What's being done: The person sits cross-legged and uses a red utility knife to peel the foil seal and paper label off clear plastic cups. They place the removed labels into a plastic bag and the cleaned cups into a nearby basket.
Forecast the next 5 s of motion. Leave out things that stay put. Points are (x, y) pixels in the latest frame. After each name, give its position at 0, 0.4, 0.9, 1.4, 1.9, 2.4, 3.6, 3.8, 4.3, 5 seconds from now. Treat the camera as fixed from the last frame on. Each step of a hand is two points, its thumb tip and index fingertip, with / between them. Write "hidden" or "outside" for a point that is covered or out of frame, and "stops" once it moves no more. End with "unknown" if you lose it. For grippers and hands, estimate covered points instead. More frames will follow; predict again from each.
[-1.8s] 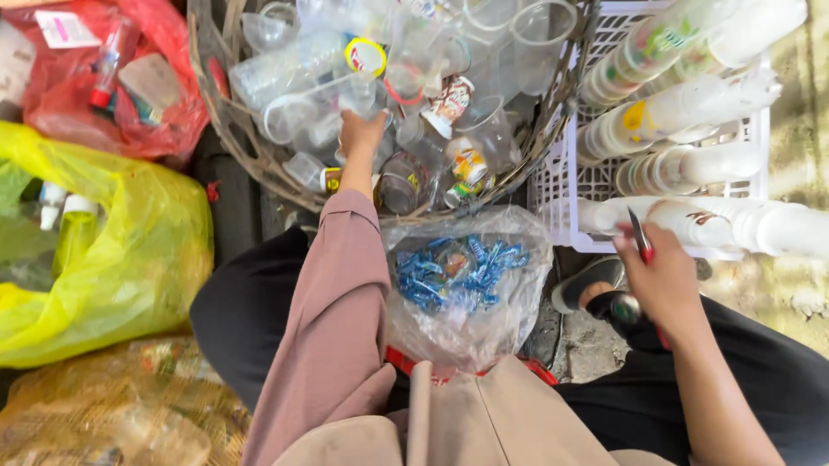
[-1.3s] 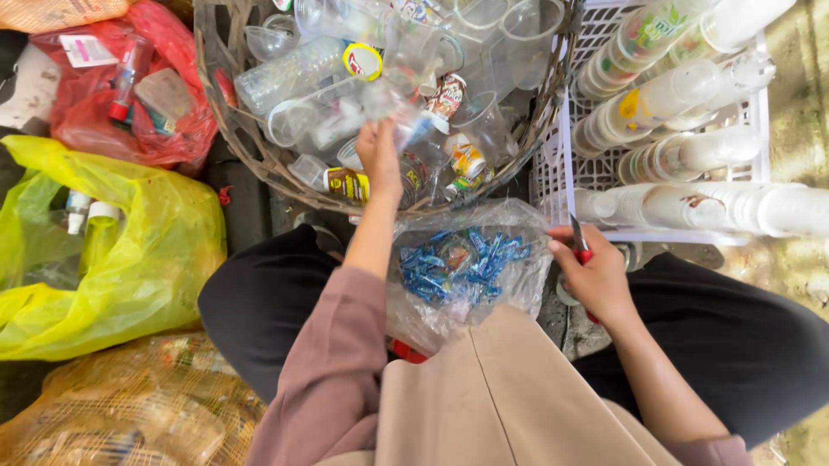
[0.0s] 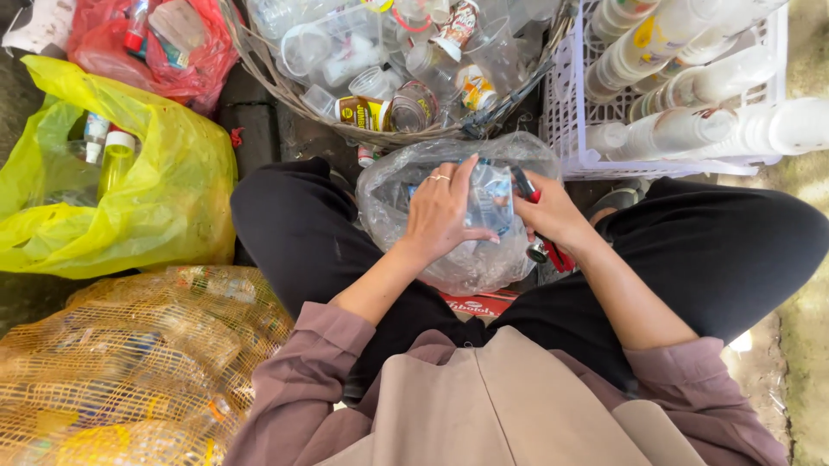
red utility knife: (536, 210) (533, 209) (527, 205) (525, 216) (545, 196) hidden (564, 225) (544, 221) stops
clear plastic cup with blue foil seal: (482, 198) (481, 203) (495, 211) (488, 239) (469, 196) (459, 194) stops
left hand: (498, 240)/(477, 158) (501, 232)/(478, 170) (515, 256)/(503, 183) (493, 228)/(500, 243) (491, 233)/(468, 173) (475, 220)/(464, 167) (470, 216)/(463, 167) (467, 222)/(463, 171) (460, 226)/(460, 167) (463, 232)/(465, 173)
right hand: (503, 200)/(504, 189) (504, 202)/(505, 199) (501, 219)/(496, 192) (488, 235)/(490, 206) (537, 179)/(539, 162) (511, 216)/(492, 186) (499, 219)/(483, 203) (497, 217)/(481, 192) (497, 216)/(487, 199) (505, 215)/(485, 192)

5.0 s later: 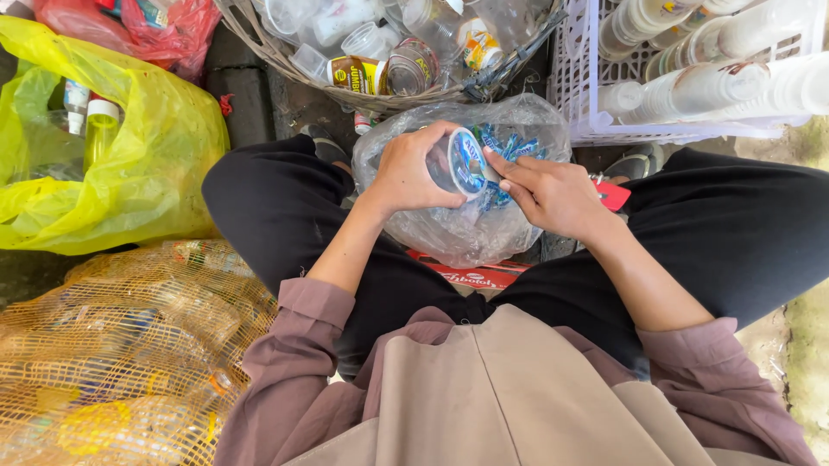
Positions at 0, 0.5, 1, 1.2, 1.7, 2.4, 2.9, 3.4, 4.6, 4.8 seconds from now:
red utility knife: (551, 185) (553, 179) (536, 178) (546, 185) (563, 176) (549, 187) (545, 191) (533, 189) (537, 189) (536, 196)
clear plastic cup with blue foil seal: (456, 163) (456, 165) (459, 143) (459, 146) (463, 166) (461, 170) (468, 158) (475, 167) (463, 163) (463, 164)
left hand: (462, 201)/(463, 137) (465, 206)/(470, 160) (488, 191)/(458, 112) (481, 189)/(465, 111) (471, 208)/(476, 155) (459, 202)/(460, 161) (455, 173)/(469, 137) (499, 203)/(485, 131) (477, 203)/(468, 130) (475, 207)/(470, 134)
right hand: (506, 182)/(485, 157) (506, 177)/(478, 152) (504, 167)/(484, 145) (504, 179)/(487, 139) (517, 168)/(491, 144) (513, 186)/(485, 156) (524, 192)/(498, 152) (510, 185)/(496, 149) (513, 192)/(499, 152) (516, 197)/(498, 156)

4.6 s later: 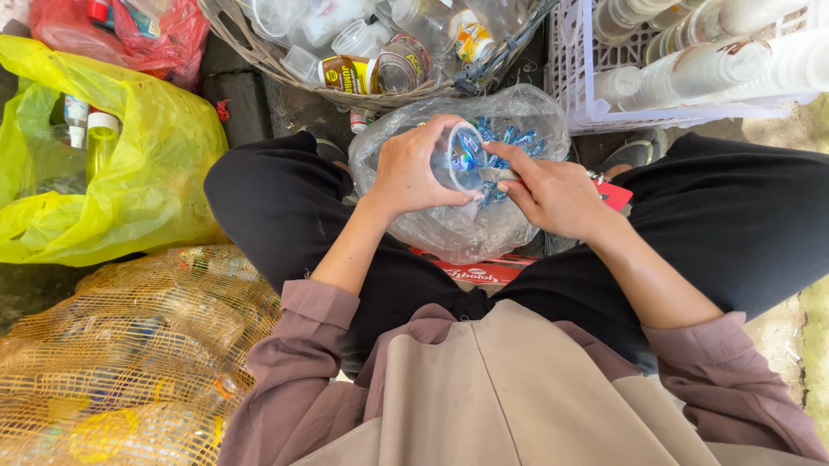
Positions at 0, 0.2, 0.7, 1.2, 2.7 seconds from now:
red utility knife: (534, 183) (533, 190) (535, 164) (531, 181) (535, 182)
clear plastic cup with blue foil seal: (457, 159) (457, 160) (462, 142) (457, 161) (460, 170)
left hand: (473, 199)/(461, 125) (471, 203)/(463, 130) (477, 180)/(462, 109) (475, 202)/(463, 131) (474, 216)/(473, 162)
right hand: (510, 186)/(494, 146) (512, 192)/(493, 151) (510, 158)/(496, 142) (511, 182)/(494, 146) (514, 184)/(495, 153)

